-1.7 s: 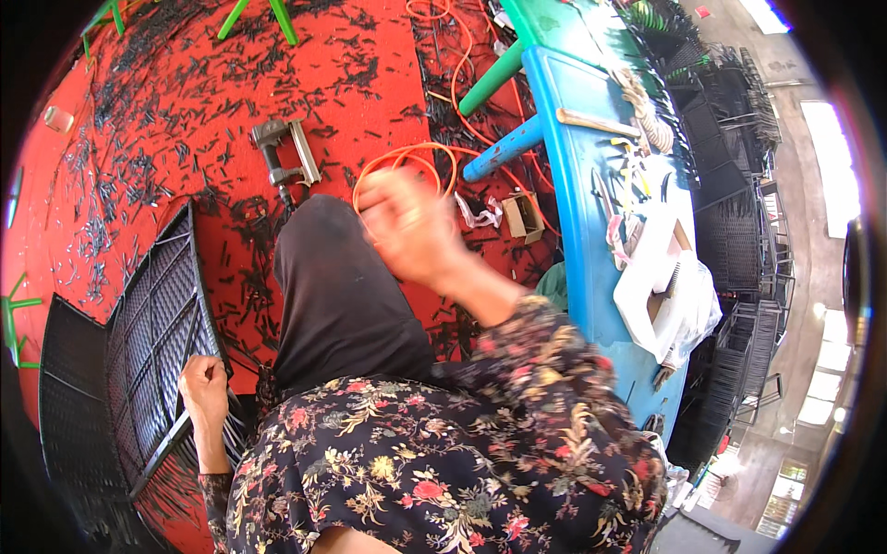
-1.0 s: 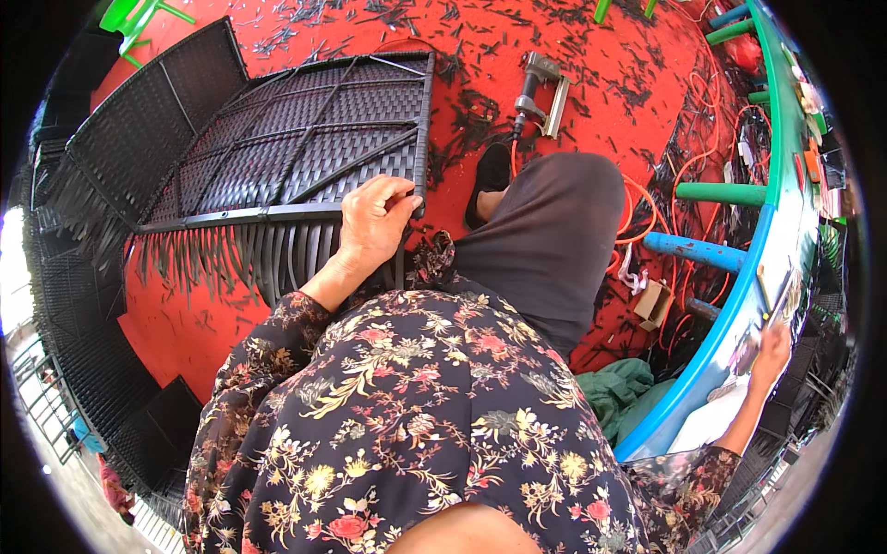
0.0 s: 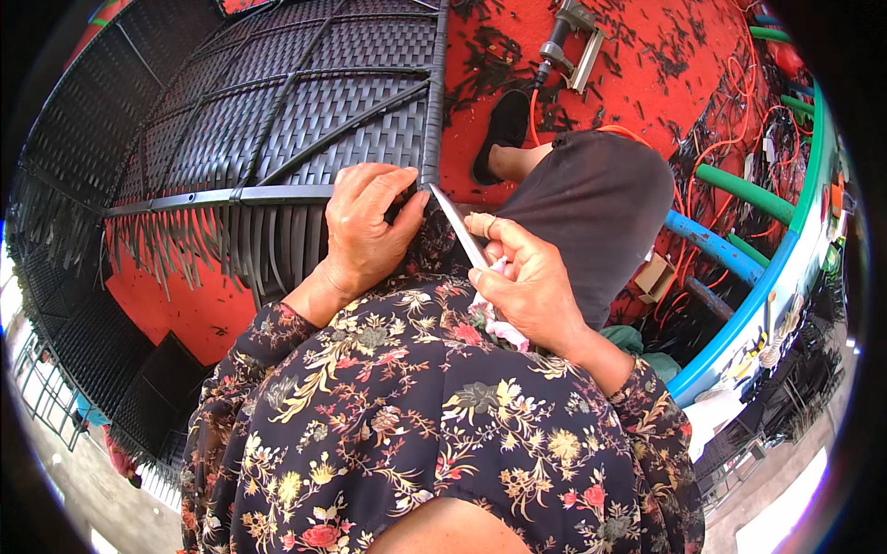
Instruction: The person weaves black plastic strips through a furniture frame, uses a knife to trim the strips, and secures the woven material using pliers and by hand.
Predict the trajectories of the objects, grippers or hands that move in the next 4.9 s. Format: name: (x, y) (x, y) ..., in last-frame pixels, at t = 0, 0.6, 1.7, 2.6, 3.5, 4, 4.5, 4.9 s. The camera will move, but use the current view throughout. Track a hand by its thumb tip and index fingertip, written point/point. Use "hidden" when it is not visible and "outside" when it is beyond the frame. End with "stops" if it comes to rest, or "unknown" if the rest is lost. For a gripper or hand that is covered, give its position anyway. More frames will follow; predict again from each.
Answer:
black woven rattan furniture frame: (249, 114) (256, 114) (260, 113) (259, 113) (264, 111) (269, 105) (284, 103) (291, 101)
knife with pink cloth-wrapped handle: (475, 255) (472, 258) (497, 245) (500, 200) (466, 241) (456, 235) stops
left hand: (417, 195)/(413, 175) (418, 190)/(417, 171) (423, 192)/(428, 162) (409, 180)/(421, 152) (414, 177)/(419, 155) (400, 177)/(398, 169) (403, 178)/(403, 175) (410, 178)/(408, 176)
right hand: (473, 275)/(467, 228) (469, 265)/(463, 219) (491, 255)/(478, 214) (501, 200)/(479, 187) (465, 246)/(458, 206) (454, 239)/(446, 201) (454, 243)/(444, 203) (462, 245)/(455, 208)

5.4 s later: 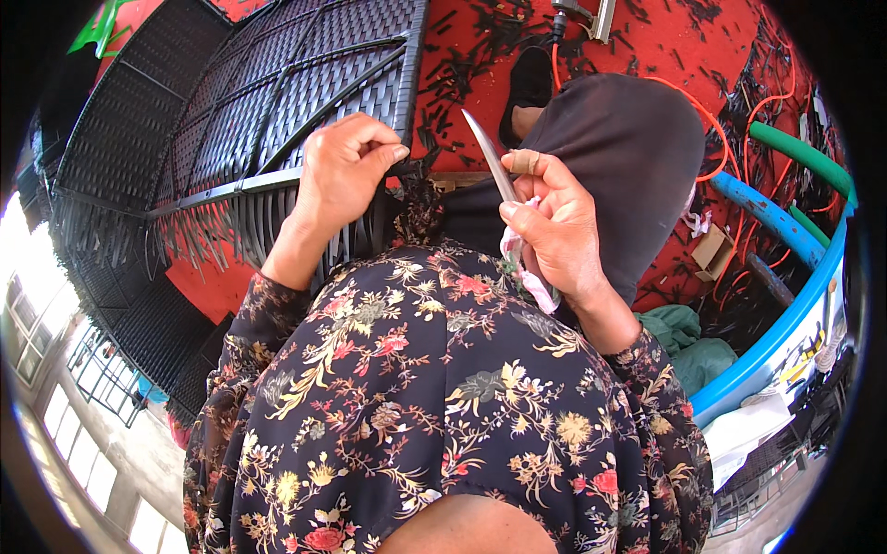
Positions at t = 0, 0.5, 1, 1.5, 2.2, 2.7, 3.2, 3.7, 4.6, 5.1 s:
black woven rattan furniture frame: (258, 102) (253, 106) (245, 110) (242, 110) (248, 119) (242, 121) (242, 133) (248, 140) stops
knife with pink cloth-wrapped handle: (509, 194) (508, 193) (498, 195) (451, 212) (453, 234) (475, 161) (410, 93) (419, 90) (519, 206) (527, 197)
left hand: (397, 151)/(391, 147) (390, 168)/(381, 134) (395, 178)/(368, 158) (402, 175)/(374, 163) (421, 191)/(384, 173) (422, 195)/(384, 174) (427, 202)/(391, 176) (433, 206)/(392, 178) (437, 200)/(397, 177) (438, 204)/(399, 177)
right hand: (502, 207)/(502, 164) (502, 204)/(502, 162) (493, 209)/(491, 167) (408, 157)/(413, 186) (419, 162)/(428, 208) (440, 147)/(447, 152) (427, 133)/(438, 117) (448, 142)/(442, 113) (511, 227)/(496, 173) (519, 211)/(497, 177)

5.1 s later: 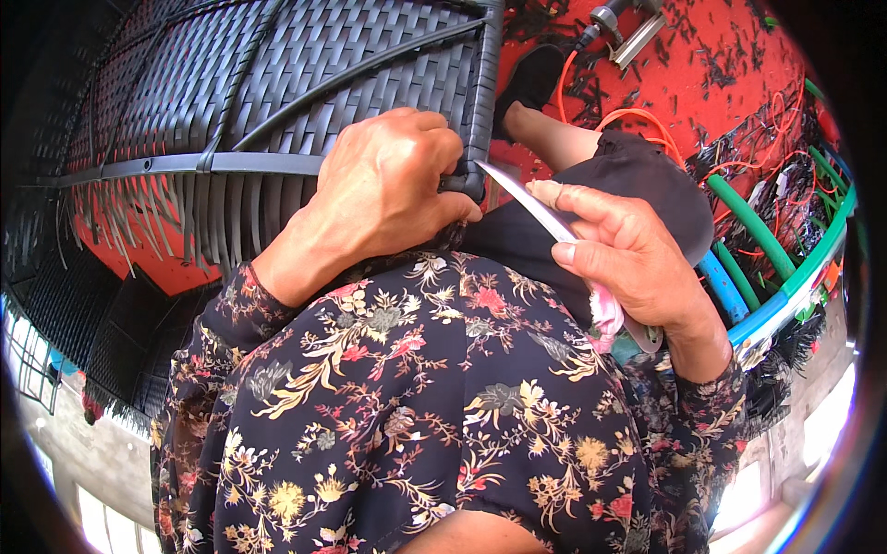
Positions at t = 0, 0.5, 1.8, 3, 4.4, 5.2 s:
knife with pink cloth-wrapped handle: (565, 238) (569, 249) (541, 247) (504, 114) (510, 123) (542, 222)
left hand: (461, 209)/(431, 171) (468, 213)/(437, 174) (463, 198)/(428, 166) (465, 201)/(454, 152) (451, 196)/(459, 124) (456, 198)/(441, 141)
right hand: (561, 254)/(532, 202) (558, 268)/(552, 190) (526, 256)/(517, 193) (488, 153)/(488, 108) (481, 120)/(475, 112) (544, 254)/(531, 186)

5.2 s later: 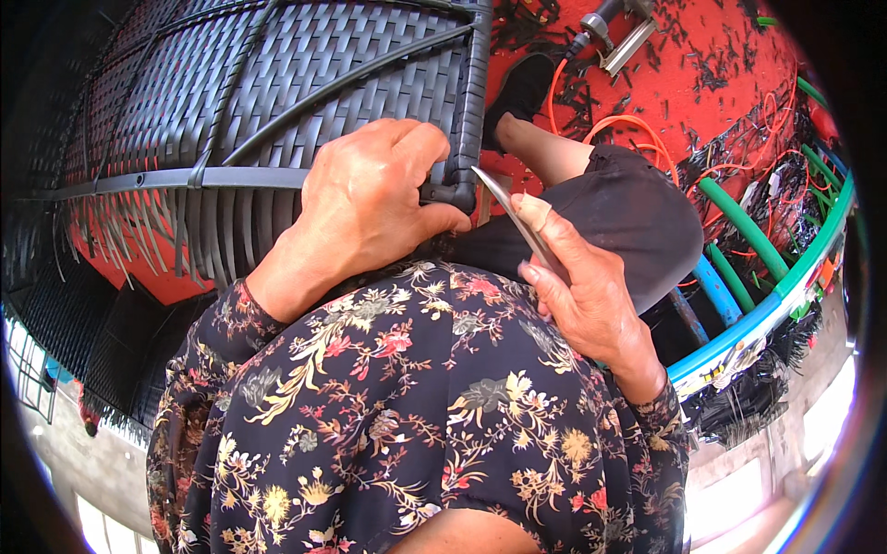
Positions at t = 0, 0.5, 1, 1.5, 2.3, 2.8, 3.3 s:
black woven rattan furniture frame: (227, 86) (220, 88) (228, 85) (228, 82) (232, 82) (250, 33) (178, 18)
knife with pink cloth-wrapped handle: (534, 238) (523, 231) (545, 212) (499, 205) (502, 180) (503, 121) (550, 26)
left hand: (447, 216)/(432, 160) (452, 212)/(430, 164) (456, 206)/(430, 160) (445, 207)/(441, 170) (446, 198)/(434, 172) (459, 162)/(449, 127) (463, 109)/(423, 30)
right hand: (536, 270)/(522, 203) (532, 254)/(516, 199) (523, 225)/(520, 189) (478, 178)/(471, 168) (474, 178)/(472, 162) (480, 107)/(476, 126) (511, 31)/outside

